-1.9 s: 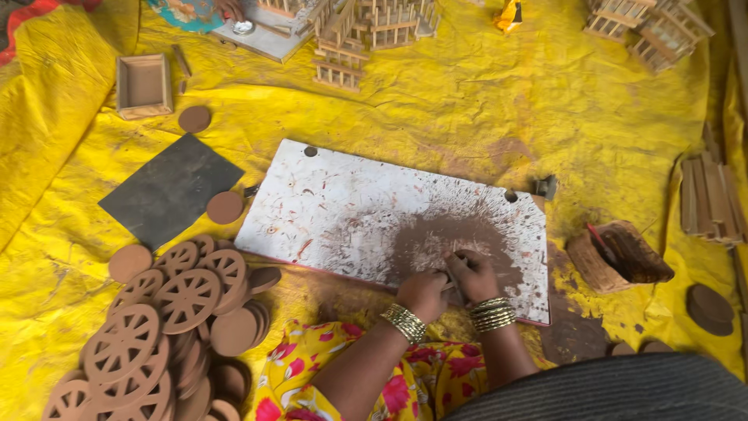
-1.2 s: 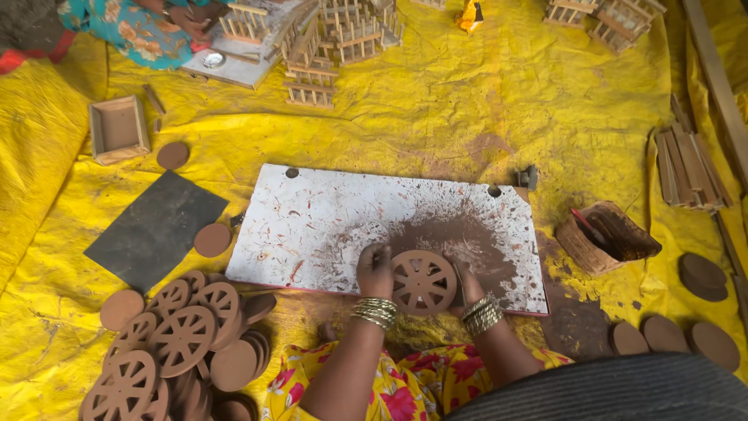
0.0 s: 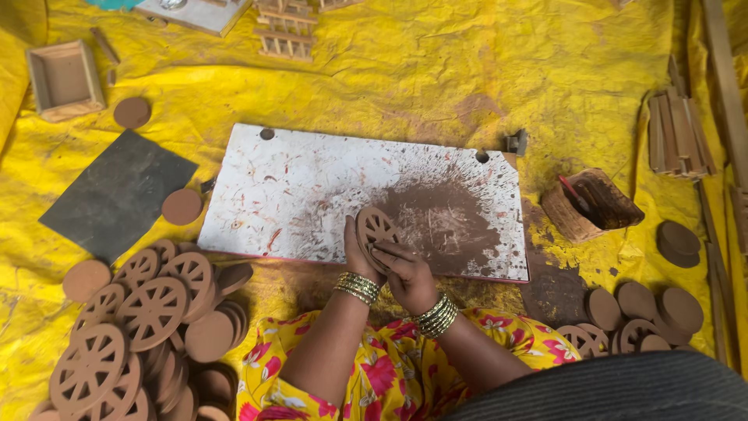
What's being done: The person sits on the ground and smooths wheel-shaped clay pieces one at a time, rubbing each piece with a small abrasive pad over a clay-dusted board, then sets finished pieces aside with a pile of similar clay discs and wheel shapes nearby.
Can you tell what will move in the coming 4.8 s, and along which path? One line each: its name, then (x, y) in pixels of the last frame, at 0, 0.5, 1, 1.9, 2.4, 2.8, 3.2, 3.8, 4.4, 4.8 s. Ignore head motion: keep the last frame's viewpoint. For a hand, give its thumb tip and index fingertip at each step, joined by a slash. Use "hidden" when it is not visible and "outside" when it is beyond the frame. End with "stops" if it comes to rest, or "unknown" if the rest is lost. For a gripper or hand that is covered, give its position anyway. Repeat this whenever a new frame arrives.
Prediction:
spoked clay wheel: (378, 237) (395, 250) (386, 241) (354, 236) (348, 238) (344, 233) (350, 228) (400, 230) (414, 239) (413, 237)
small grey abrasive pad: (381, 253) (419, 230) (383, 256) (378, 253) (368, 253) (374, 248) (384, 253) hidden hidden hidden
left hand: (345, 219)/(376, 216) (371, 227)/(399, 225) (367, 219)/(390, 225) (331, 213)/(324, 215) (314, 222)/(337, 229) (308, 218)/(339, 211) (306, 220)/(338, 209) (399, 220)/(418, 219) (429, 259)/(424, 245) (424, 257)/(423, 251)
right hand: (390, 269)/(374, 253) (417, 244)/(416, 211) (395, 266)/(376, 245) (389, 272)/(376, 242) (391, 270)/(381, 241) (395, 268)/(383, 242) (387, 250)/(379, 236) (381, 260)/(380, 230) (402, 242)/(411, 224) (402, 241)/(410, 226)

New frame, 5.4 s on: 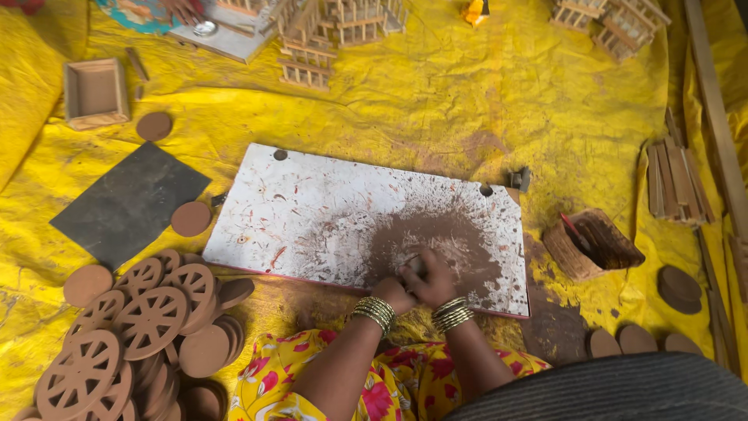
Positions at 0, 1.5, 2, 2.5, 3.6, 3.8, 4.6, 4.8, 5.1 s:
spoked clay wheel: (411, 268) (417, 270) (396, 249) (409, 268) (397, 255) (412, 271) (406, 275) (405, 273) (401, 265)
small grey abrasive pad: (414, 264) hidden (420, 255) (429, 256) (402, 276) (438, 256) (417, 265) (407, 275) (435, 258)
left hand: (421, 293)/(416, 285) (413, 263)/(418, 258) (383, 244)/(399, 239) (395, 252)/(408, 247) (376, 237)/(388, 232) (392, 249)/(401, 247) (391, 245)/(405, 261) (385, 246)/(402, 260) (375, 243)/(386, 247)
right hand: (403, 267)/(409, 247) (451, 239)/(449, 232) (393, 274)/(403, 242) (428, 249)/(432, 235) (400, 274)/(397, 267) (437, 250)/(442, 245) (415, 266)/(415, 256) (404, 273)/(403, 263) (441, 252)/(448, 245)

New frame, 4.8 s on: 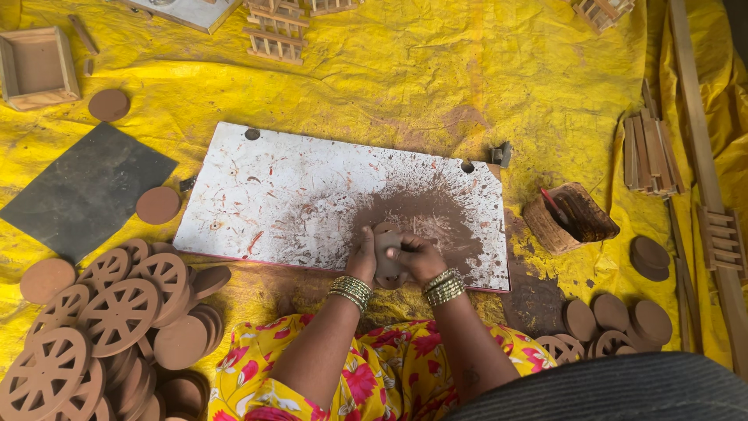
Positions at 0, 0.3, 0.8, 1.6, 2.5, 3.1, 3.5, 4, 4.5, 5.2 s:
spoked clay wheel: (387, 253) (382, 245) (380, 251) (212, 288) (95, 291) stops
spoked clay wheel: (553, 351) (553, 351) (553, 351) (553, 351) (553, 351) (553, 351) (553, 351) (565, 348) (505, 273) (383, 249)
small grey abrasive pad: (389, 254) (417, 236) (393, 249) (421, 253) (553, 283) (545, 401) (539, 366) (530, 321) (522, 275) (421, 226)
left hand: (366, 226)/(383, 239) (356, 223)/(367, 227) (374, 223)/(387, 240) (203, 275)/(211, 248) (174, 309)/(167, 297) (483, 368)/(493, 356) (443, 345)/(450, 335) (411, 291)/(417, 278) (401, 239)/(410, 236) (360, 234)/(383, 229)
right hand: (386, 252)/(384, 242) (422, 230)/(430, 222) (389, 245)/(384, 238) (409, 249)/(410, 233) (559, 284)/(568, 289) (531, 395)/(538, 388) (519, 358)/(526, 359) (547, 338)/(555, 347) (531, 280)/(535, 275) (415, 232)/(416, 216)

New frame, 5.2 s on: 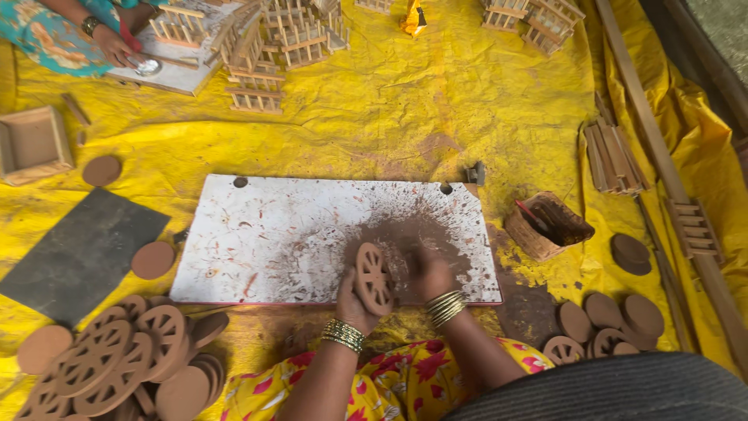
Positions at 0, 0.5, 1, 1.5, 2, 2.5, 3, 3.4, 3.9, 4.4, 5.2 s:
spoked clay wheel: (373, 278) (374, 289) (374, 291) (368, 288) (364, 283) (357, 280) (348, 275) (339, 271) (338, 274) (360, 280) (367, 283)
small grey abrasive pad: (409, 251) (386, 276) (383, 274) (377, 276) (376, 274) (372, 272) (366, 280) (349, 304) (345, 305) (337, 302) (336, 296)
left hand: (352, 267)/(373, 260) (357, 271)/(375, 265) (358, 274)/(377, 269) (348, 272)/(366, 265) (344, 271)/(364, 264) (334, 273)/(355, 262) (322, 273)/(343, 260) (310, 272)/(330, 258) (309, 274)/(328, 261) (333, 277)/(353, 268) (344, 275)/(366, 268)
right hand: (404, 258)/(403, 242) (380, 282)/(376, 255) (379, 277)/(373, 251) (376, 283)/(368, 257) (378, 291)/(364, 262) (371, 289)/(362, 262) (375, 305)/(358, 272) (369, 331)/(346, 300) (365, 338)/(344, 303) (365, 321)/(343, 295) (359, 305)/(344, 286)

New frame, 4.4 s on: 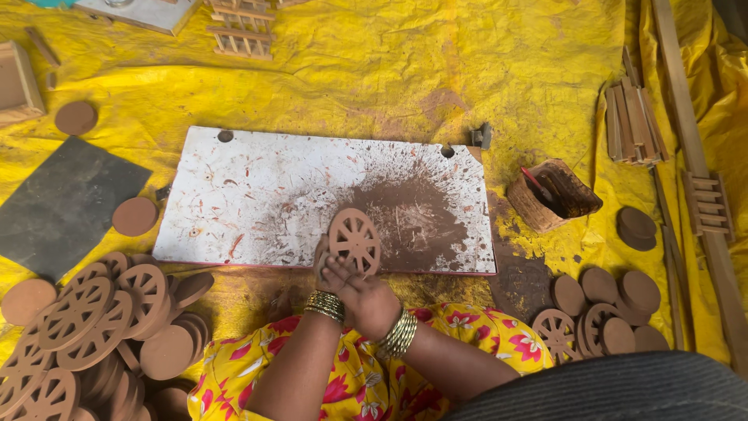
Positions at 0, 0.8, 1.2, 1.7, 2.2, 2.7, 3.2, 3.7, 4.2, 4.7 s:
spoked clay wheel: (354, 242) (360, 246) (359, 243) (353, 245) (355, 247) (349, 245) (350, 247) (361, 248) (366, 253) (374, 257)
small grey abrasive pad: (328, 264) (327, 258) (347, 257) (338, 257) (365, 261) (362, 256) (366, 256) (371, 256) (376, 249) (385, 240)
left hand: (326, 237)/(347, 230) (337, 237)/(361, 230) (335, 237)/(361, 233) (330, 238)/(356, 231) (330, 242)/(348, 234) (330, 239)/(349, 231) (330, 237)/(347, 230) (345, 235)/(357, 229) (353, 239)/(368, 235) (359, 241)/(380, 242)
right hand: (356, 284)/(334, 258) (350, 269)/(335, 249) (363, 263)/(355, 244) (361, 267)/(347, 247) (371, 286)/(365, 255) (362, 272)/(356, 249) (373, 294)/(357, 270) (368, 269)/(361, 255) (370, 263)/(364, 249) (379, 254)/(378, 225)

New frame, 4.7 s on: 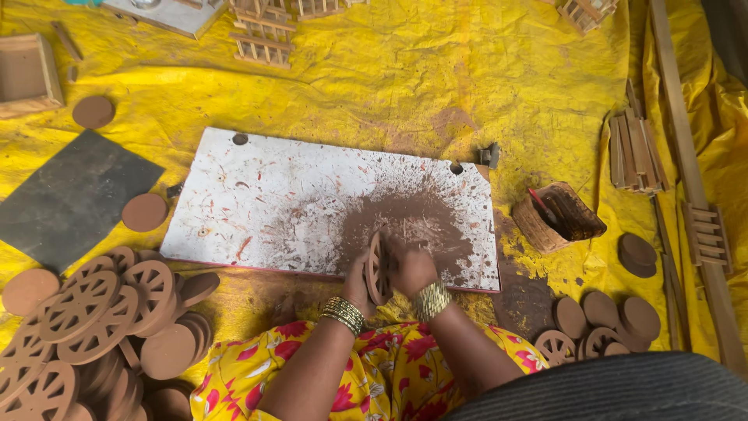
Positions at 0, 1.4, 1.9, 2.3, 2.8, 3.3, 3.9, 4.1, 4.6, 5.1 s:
spoked clay wheel: (376, 268) (358, 260) (364, 253) (353, 252) (352, 252) (352, 255) (355, 260) (358, 256) (369, 261) (367, 265)
small grey abrasive pad: (389, 251) (390, 278) (366, 261) (350, 275) (353, 283) (354, 291) (378, 253) (349, 267) (359, 269) (360, 273)
left hand: (363, 251)/(384, 254) (338, 247)/(358, 240) (342, 247)/(360, 242) (339, 243)/(368, 240) (330, 251)/(360, 245) (335, 247)/(364, 237) (328, 252)/(351, 244) (331, 247)/(360, 249) (348, 250)/(373, 250) (353, 252)/(372, 251)
right hand: (382, 265)/(383, 237) (389, 279)/(379, 260) (385, 266)/(379, 261) (370, 273)/(363, 268) (369, 278)/(361, 268) (370, 285)/(362, 276) (373, 271)/(373, 255) (367, 278)/(349, 255) (366, 274)/(362, 243) (370, 275)/(371, 241)

